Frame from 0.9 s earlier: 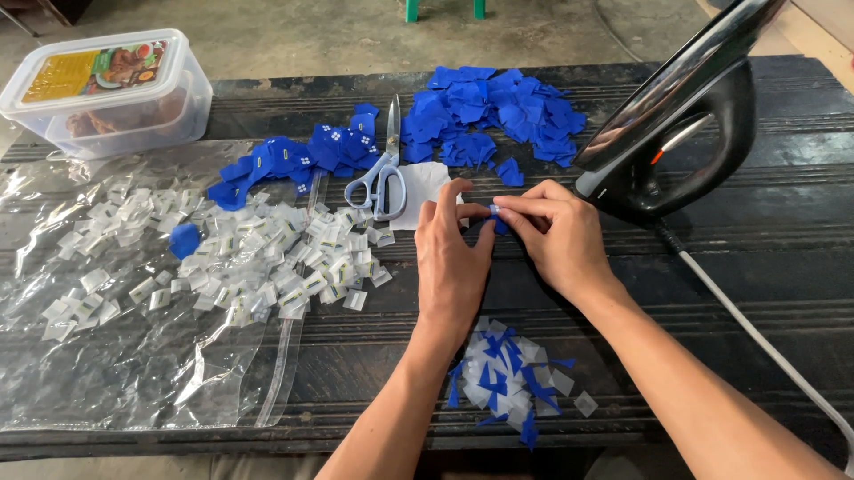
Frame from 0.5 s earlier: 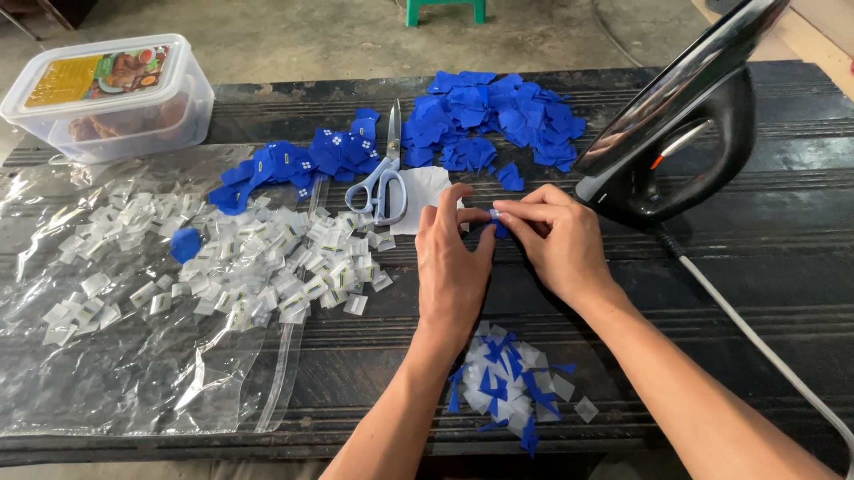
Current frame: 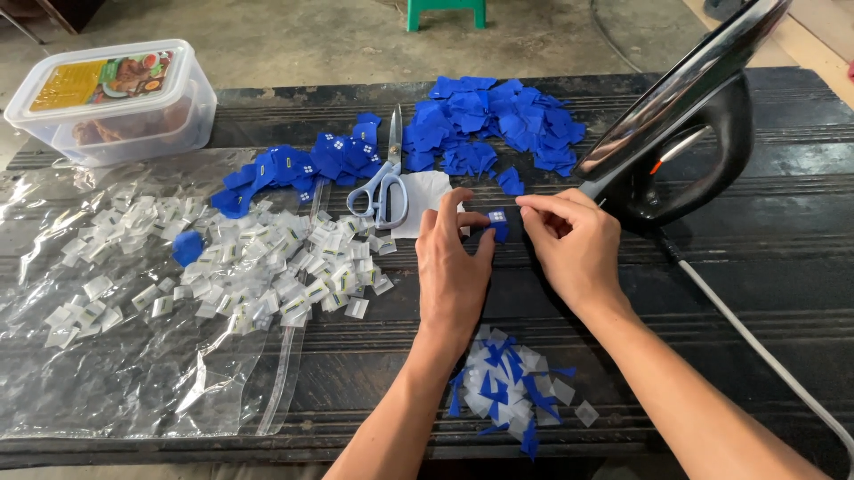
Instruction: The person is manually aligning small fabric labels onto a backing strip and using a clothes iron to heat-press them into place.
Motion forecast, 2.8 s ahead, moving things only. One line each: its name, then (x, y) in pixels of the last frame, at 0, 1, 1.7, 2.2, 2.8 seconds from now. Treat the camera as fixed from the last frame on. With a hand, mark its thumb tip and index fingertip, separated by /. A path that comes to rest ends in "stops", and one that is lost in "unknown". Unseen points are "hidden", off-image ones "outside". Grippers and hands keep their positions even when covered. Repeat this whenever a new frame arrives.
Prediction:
white pressing sheet: (424, 203) (437, 195) (501, 219) (504, 231) (495, 231)
left hand: (490, 237)/(473, 194) (465, 212)/(456, 194) (474, 220)/(474, 197) (516, 246)/(489, 203) (503, 251)/(479, 218)
right hand: (528, 210)/(517, 199) (527, 202)/(509, 197) (540, 199)/(518, 206) (542, 209)/(525, 220) (530, 227)/(530, 242)

